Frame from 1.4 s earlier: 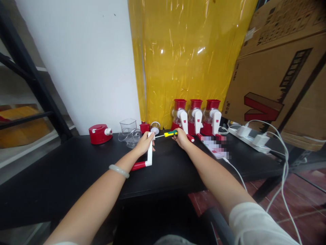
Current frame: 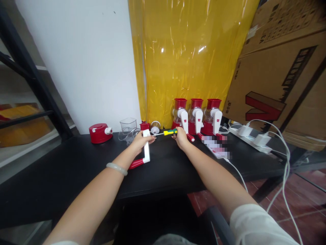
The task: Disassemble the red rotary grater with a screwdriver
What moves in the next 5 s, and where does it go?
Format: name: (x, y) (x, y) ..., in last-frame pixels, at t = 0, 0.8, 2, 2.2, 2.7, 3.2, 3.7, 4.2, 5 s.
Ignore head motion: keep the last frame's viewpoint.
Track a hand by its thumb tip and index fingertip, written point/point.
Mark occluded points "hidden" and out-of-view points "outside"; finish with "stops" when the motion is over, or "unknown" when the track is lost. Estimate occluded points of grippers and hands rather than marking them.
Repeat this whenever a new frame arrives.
white crank handle with red grip: (147, 151) (145, 153) (143, 133) (143, 133) (144, 134) (149, 144) (149, 153) (148, 153) (147, 135)
left hand: (156, 138)/(150, 133) (155, 141)/(149, 135) (154, 132)/(145, 125) (154, 132)/(145, 127) (154, 133)/(145, 125) (155, 132)/(151, 126) (158, 134)/(152, 136) (156, 132)/(152, 137) (143, 136)/(145, 124)

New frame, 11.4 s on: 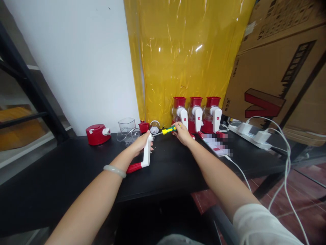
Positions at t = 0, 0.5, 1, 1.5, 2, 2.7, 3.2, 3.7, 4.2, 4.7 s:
left hand: (152, 130)/(154, 139) (151, 131)/(149, 137) (152, 130)/(149, 138) (151, 130)/(149, 137) (152, 130)/(149, 136) (151, 130)/(149, 136) (151, 128)/(150, 137) (151, 129)/(150, 132) (151, 129)/(150, 134) (152, 128)/(150, 136)

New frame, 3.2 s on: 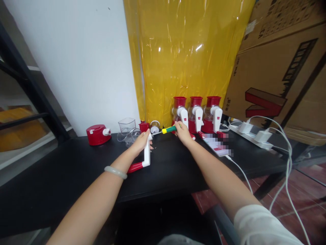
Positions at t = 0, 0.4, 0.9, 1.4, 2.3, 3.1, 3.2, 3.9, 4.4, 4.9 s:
left hand: (152, 128)/(150, 137) (152, 129)/(150, 132) (151, 129)/(150, 134) (152, 128)/(150, 135) (152, 129)/(151, 128) (152, 128)/(150, 135) (153, 128)/(150, 135) (152, 130)/(150, 131) (151, 129)/(150, 134) (150, 128)/(149, 134)

